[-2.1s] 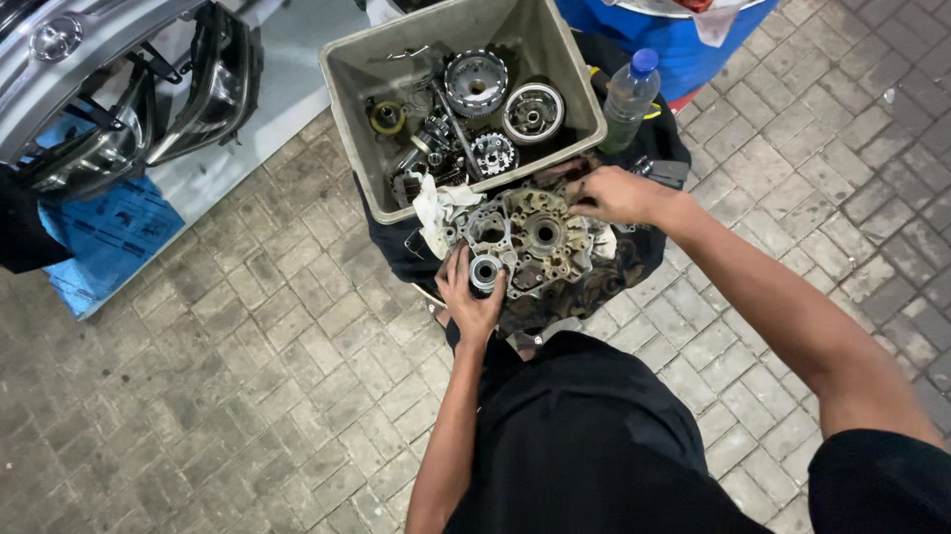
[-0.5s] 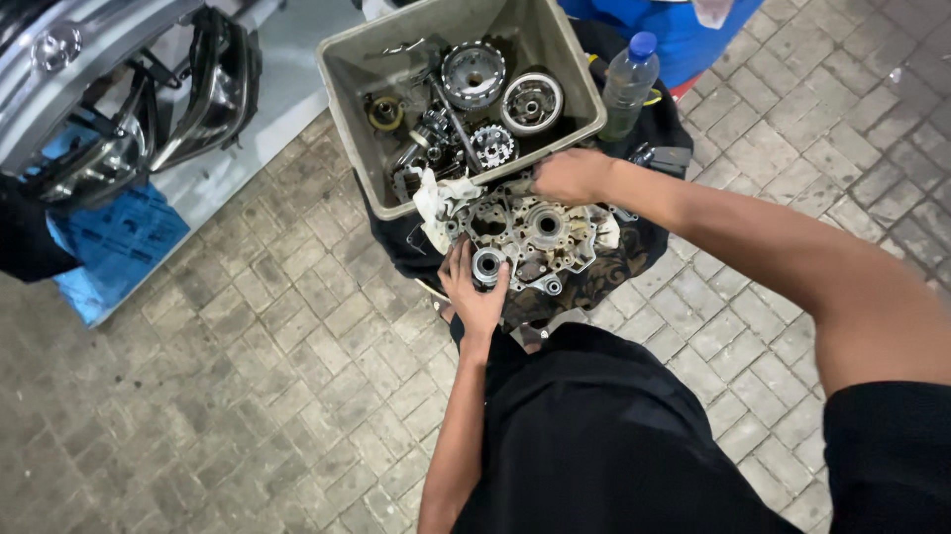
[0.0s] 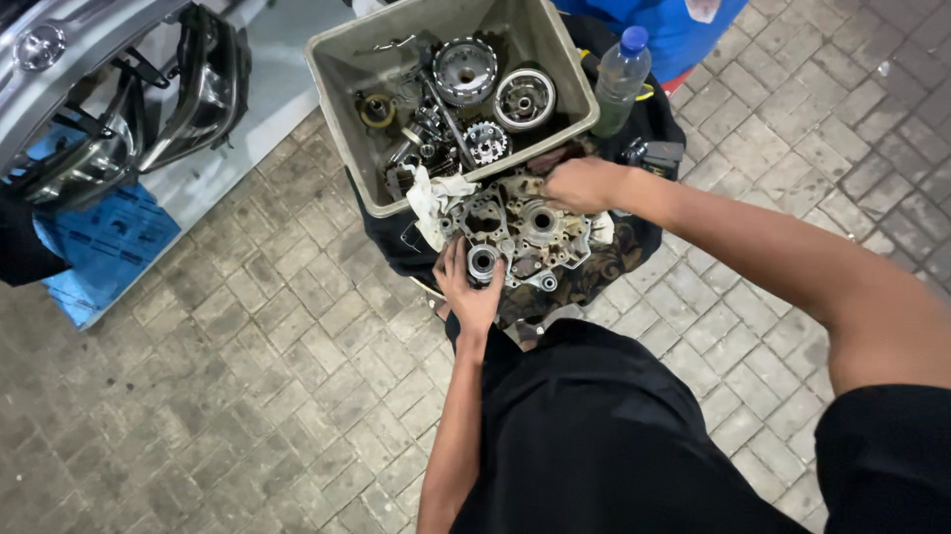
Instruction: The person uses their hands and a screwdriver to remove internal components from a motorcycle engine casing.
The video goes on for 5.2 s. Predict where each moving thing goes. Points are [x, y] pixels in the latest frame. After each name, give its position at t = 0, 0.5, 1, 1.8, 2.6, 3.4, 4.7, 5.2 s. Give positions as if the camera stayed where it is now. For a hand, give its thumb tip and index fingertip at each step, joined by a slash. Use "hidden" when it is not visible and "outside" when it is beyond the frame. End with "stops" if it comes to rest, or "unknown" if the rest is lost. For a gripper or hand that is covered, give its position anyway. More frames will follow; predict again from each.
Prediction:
thin metal screwdriver: hidden [580, 175] [594, 208] [612, 203] [599, 214] [614, 209] [610, 218] [623, 228]
right hand: [544, 205]/[562, 202] [563, 190]/[565, 196] [571, 209]/[571, 212] [579, 203]/[579, 208] [567, 211]/[566, 213] [589, 207]/[583, 213] [574, 221]/[581, 197] [601, 217]/[594, 206]

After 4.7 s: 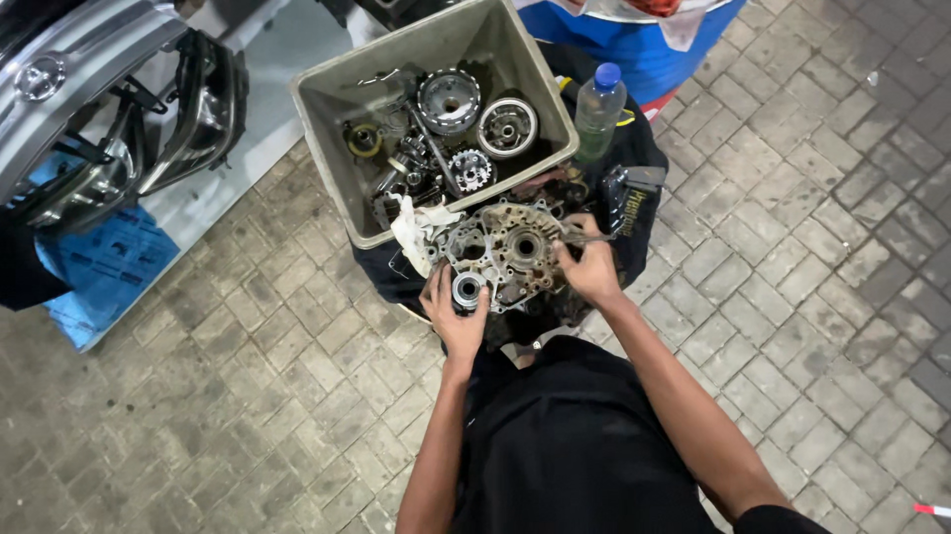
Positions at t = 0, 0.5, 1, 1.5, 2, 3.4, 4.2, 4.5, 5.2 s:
thin metal screwdriver: [590, 240] [600, 252] [584, 246] [596, 227] [583, 226] [579, 220] [593, 227] stops
right hand: [554, 244]/[561, 221] [578, 242]/[572, 231] [559, 239]/[559, 240] [573, 223]/[572, 232] [560, 228]/[559, 234] [556, 229]/[559, 240] [570, 222]/[565, 233] [566, 228]/[565, 234] [568, 231]/[566, 234]

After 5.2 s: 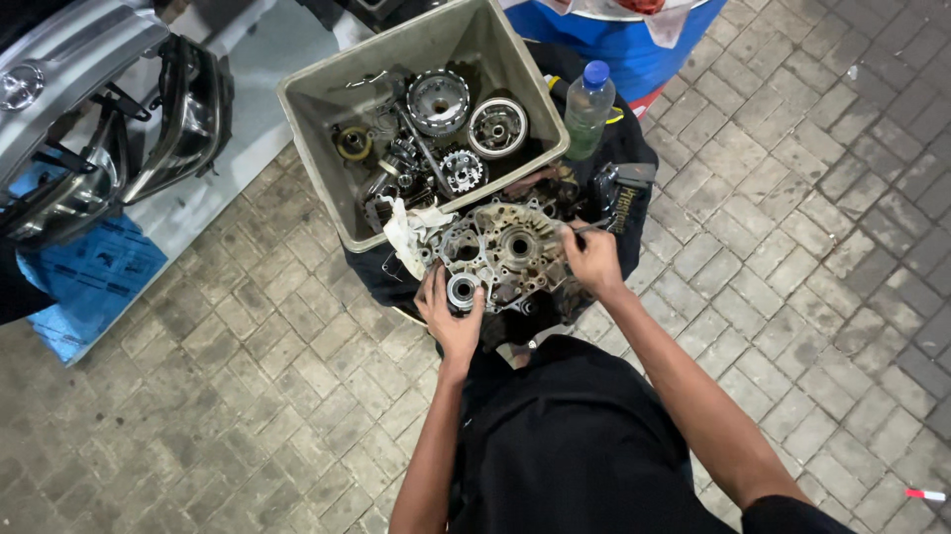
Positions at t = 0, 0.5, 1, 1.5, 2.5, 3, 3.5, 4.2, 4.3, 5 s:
thin metal screwdriver: [590, 227] [582, 220] [579, 239] [582, 234] [586, 227] [583, 230] [569, 223] [557, 219] [562, 221] [578, 227]
right hand: [561, 230]/[559, 233] [554, 223]/[547, 230] [551, 232]/[551, 234] [555, 229]/[552, 232] [558, 229]/[560, 239] [554, 229]/[555, 232] [545, 227]/[547, 232] [533, 225]/[543, 239] [535, 226]/[539, 238] [553, 229]/[553, 239]

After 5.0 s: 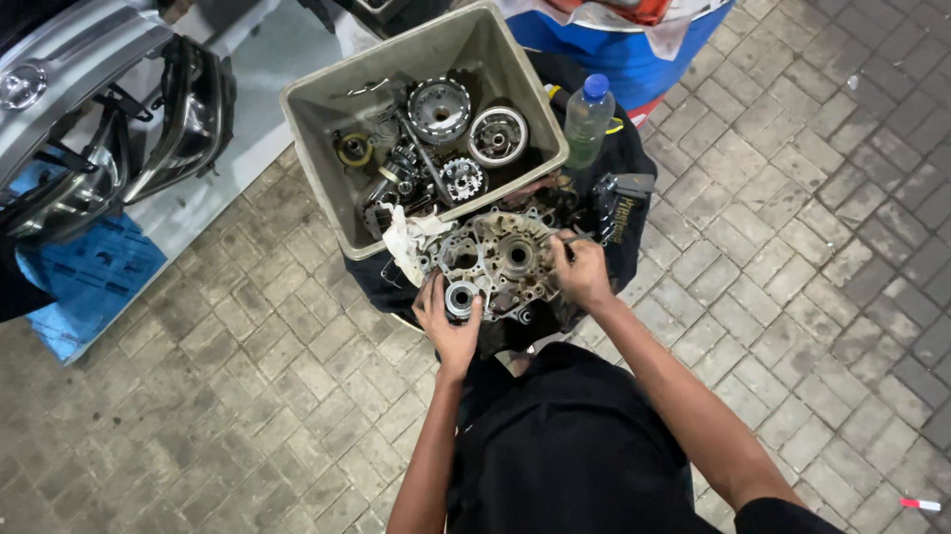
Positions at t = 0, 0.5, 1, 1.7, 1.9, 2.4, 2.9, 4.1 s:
thin metal screwdriver: [576, 237] [591, 249] [584, 265] [555, 273] [545, 273] [551, 274] [559, 276] [560, 273]
right hand: [552, 239]/[551, 248] [568, 246]/[572, 244] [564, 257]/[563, 251] [554, 259]/[553, 263] [536, 260]/[544, 269] [545, 261]/[538, 264] [548, 260]/[541, 268] [544, 279]/[552, 259]

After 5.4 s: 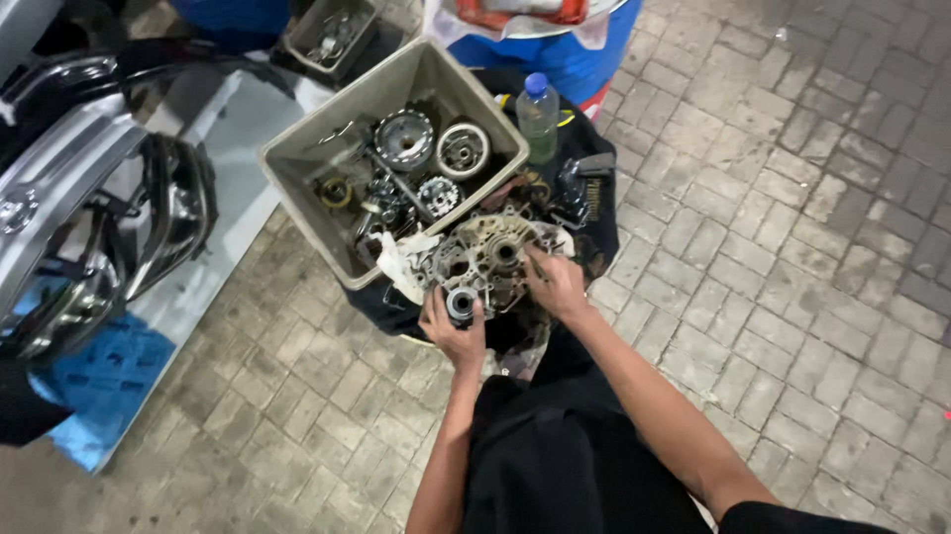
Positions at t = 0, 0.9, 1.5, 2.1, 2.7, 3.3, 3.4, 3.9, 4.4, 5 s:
thin metal screwdriver: [532, 263] [535, 264] [566, 243] [561, 216] [537, 214] hidden hidden hidden hidden [531, 217]
right hand: [525, 260]/[525, 252] [529, 254]/[531, 259] [542, 244]/[540, 249] [544, 224]/[548, 231] [523, 222]/[546, 231] [512, 233]/[528, 232] [515, 239]/[526, 234] [512, 236]/[531, 232] [508, 239]/[527, 233] [521, 230]/[533, 227]

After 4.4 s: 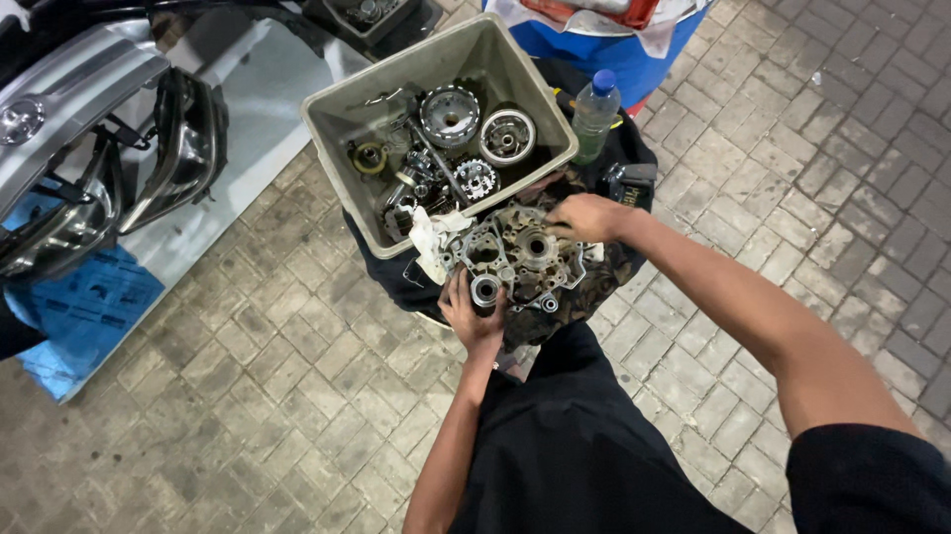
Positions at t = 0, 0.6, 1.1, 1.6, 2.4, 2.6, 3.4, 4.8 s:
thin metal screwdriver: hidden [566, 217] [571, 203] [576, 187] [562, 226] [562, 226] [561, 227] [557, 212]
right hand: [541, 235]/[559, 232] [554, 228]/[565, 227] [548, 236]/[568, 236] [556, 212]/[568, 217] [554, 230]/[572, 233] [538, 236]/[556, 236] [551, 241]/[566, 244] [546, 234]/[562, 239]

